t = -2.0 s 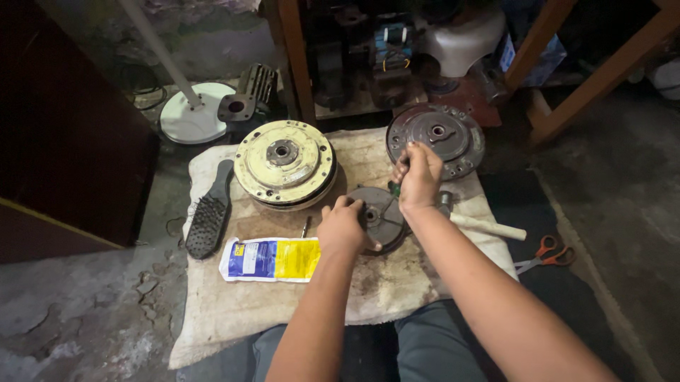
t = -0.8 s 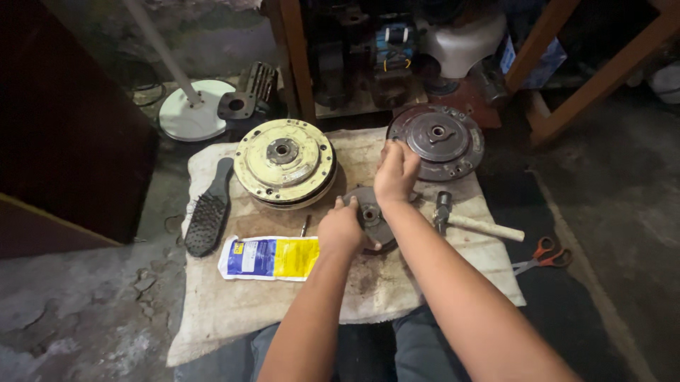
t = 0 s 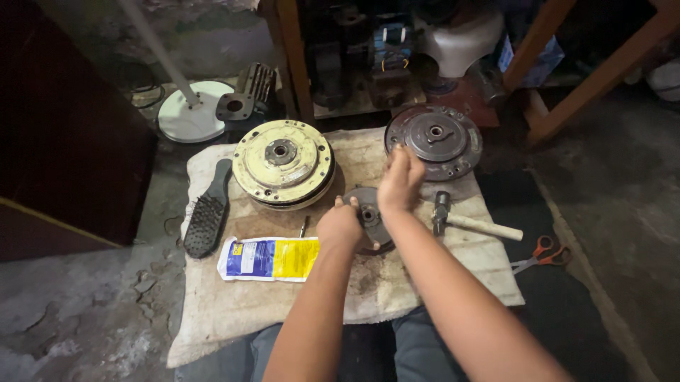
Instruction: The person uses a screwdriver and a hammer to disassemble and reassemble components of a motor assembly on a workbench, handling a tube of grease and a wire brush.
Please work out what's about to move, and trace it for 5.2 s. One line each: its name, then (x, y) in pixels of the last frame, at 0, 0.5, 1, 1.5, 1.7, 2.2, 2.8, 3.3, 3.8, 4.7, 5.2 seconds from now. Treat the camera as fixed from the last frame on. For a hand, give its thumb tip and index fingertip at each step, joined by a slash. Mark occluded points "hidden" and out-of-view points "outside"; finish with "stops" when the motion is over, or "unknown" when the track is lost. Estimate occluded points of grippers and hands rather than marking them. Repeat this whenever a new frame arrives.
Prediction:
green-handled screwdriver: hidden hidden (385, 182) (392, 185) (387, 185) hidden hidden (394, 184) (389, 186) (379, 172) (413, 146)
left hand: (373, 252)/(349, 195) (373, 252)/(349, 195) (375, 253)/(350, 196) (370, 239)/(354, 200) (376, 251)/(356, 200) (374, 250)/(357, 199) (374, 251)/(357, 199) (370, 235)/(354, 199) (374, 240)/(358, 194) (380, 205)/(374, 194) (378, 218)/(374, 210)
right hand: (400, 148)/(392, 167) (360, 141)/(356, 146) (380, 143)/(388, 157) (412, 175)/(389, 174) (392, 186)/(374, 184) (397, 185)/(379, 184) (391, 186)/(368, 183) (388, 137)/(391, 142) (393, 147)/(389, 154) (372, 196)/(373, 179) (407, 159)/(406, 149)

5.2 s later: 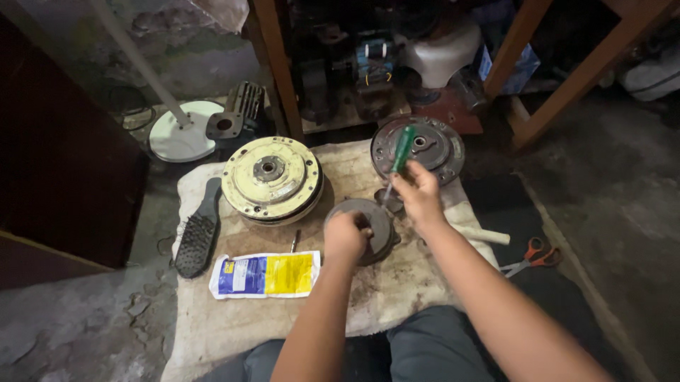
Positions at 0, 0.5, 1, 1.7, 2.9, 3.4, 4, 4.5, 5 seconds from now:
green-handled screwdriver: (398, 162) (391, 207) stops
left hand: (369, 235)/(364, 227) (370, 229)/(366, 225) (358, 260)/(348, 222) (359, 261)/(351, 222) (354, 269)/(347, 231) stops
right hand: (392, 176)/(391, 166) (392, 222)/(396, 206) (367, 232)/(372, 222) (368, 233)/(374, 224) (372, 232)/(368, 223) (366, 238)/(372, 228) stops

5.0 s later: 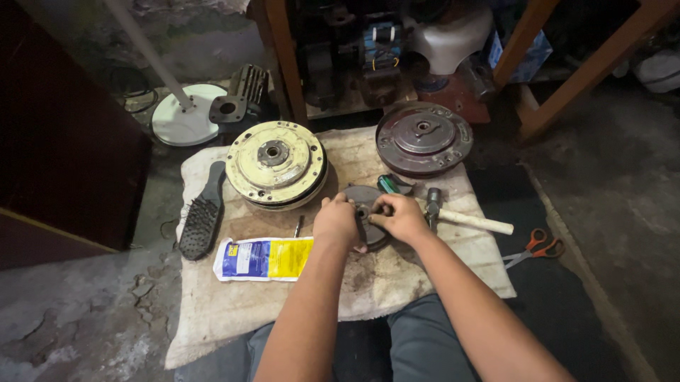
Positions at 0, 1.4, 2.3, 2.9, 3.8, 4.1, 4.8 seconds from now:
green-handled screwdriver: (391, 187) (391, 187) (391, 187) (391, 187) (389, 189) (389, 191) (368, 168)
right hand: (372, 221)/(376, 211) (370, 220)/(374, 208) (372, 218)/(374, 208) (374, 206)/(376, 202) (391, 197)/(395, 180) (395, 204)/(398, 186) (366, 174)/(378, 151)

